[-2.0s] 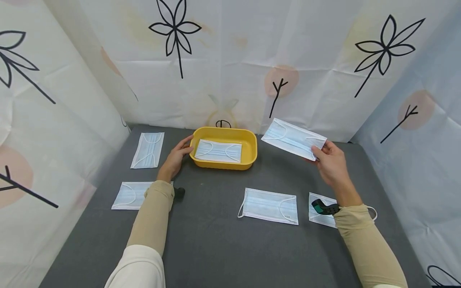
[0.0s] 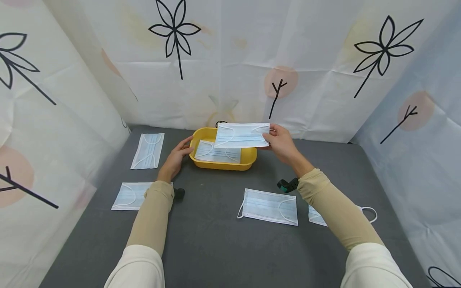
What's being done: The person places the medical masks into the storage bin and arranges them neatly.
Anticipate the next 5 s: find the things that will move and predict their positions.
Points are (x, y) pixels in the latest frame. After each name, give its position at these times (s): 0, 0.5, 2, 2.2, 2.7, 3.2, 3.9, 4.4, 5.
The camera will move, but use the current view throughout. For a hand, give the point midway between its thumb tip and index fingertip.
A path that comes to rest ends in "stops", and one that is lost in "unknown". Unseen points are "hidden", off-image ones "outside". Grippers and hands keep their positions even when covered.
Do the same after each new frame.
light blue medical mask: (242, 135) (232, 135) (216, 144) (216, 145) (217, 148) stops
right hand: (262, 129) (250, 127) (229, 136) (229, 136) (229, 139) (231, 138) (228, 146) unknown

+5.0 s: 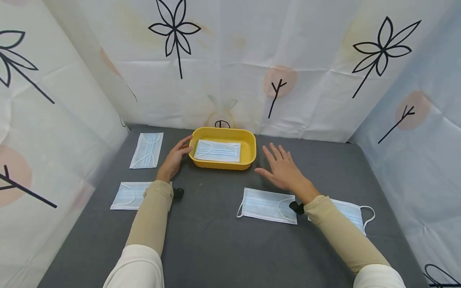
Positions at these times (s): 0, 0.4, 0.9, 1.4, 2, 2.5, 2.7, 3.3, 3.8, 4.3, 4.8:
light blue medical mask: (269, 206) (269, 206) (269, 206) (269, 206) (269, 205) (269, 206) (269, 206) (271, 200) (268, 192) (265, 177) (263, 162)

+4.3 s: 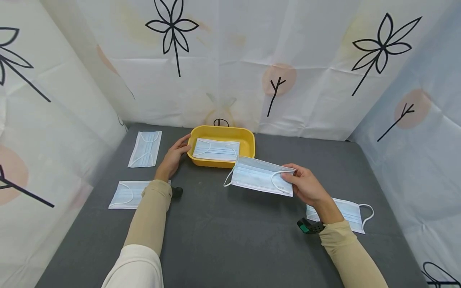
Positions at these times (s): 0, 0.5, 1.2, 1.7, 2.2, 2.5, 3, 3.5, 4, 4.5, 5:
light blue medical mask: (264, 176) (261, 160) (257, 141) (245, 134) (233, 134) (228, 133) (221, 134) (215, 139) (214, 142) (215, 145) (215, 147)
right hand: (279, 172) (280, 158) (275, 139) (264, 131) (250, 127) (245, 125) (235, 126) (227, 131) stops

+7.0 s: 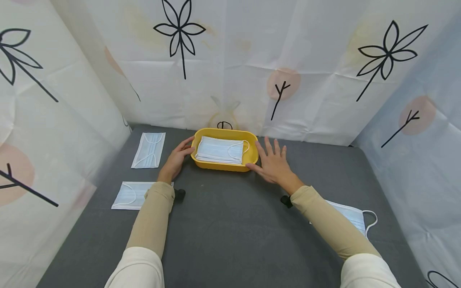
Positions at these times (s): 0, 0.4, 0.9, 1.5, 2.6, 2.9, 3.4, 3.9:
light blue medical mask: (350, 217) (350, 217) (350, 217) (350, 217) (350, 217) (350, 217) (350, 217) (334, 217)

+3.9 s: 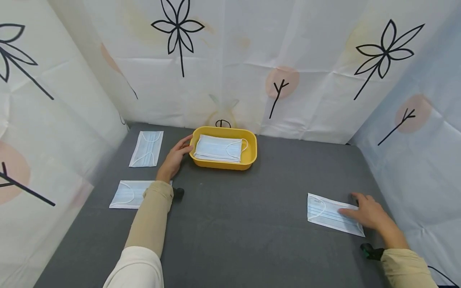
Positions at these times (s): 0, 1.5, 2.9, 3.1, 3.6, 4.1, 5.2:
light blue medical mask: (335, 214) (335, 203) (310, 169) (308, 165) (303, 160) (297, 157) (276, 148)
right hand: (348, 202) (349, 203) (327, 171) (325, 167) (317, 160) (310, 157) (289, 146)

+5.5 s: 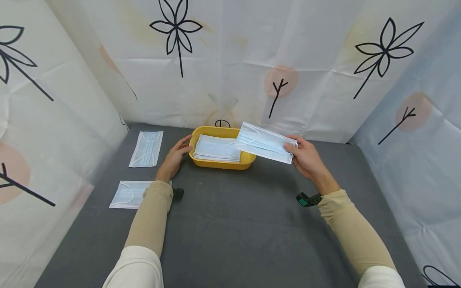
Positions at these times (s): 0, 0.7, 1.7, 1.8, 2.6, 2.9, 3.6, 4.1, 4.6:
light blue medical mask: (266, 143) (249, 136) (229, 135) (227, 136) (219, 139) (216, 141) (216, 144) stops
right hand: (283, 140) (265, 130) (243, 128) (241, 128) (231, 130) (228, 132) (229, 134) (227, 135) (220, 137)

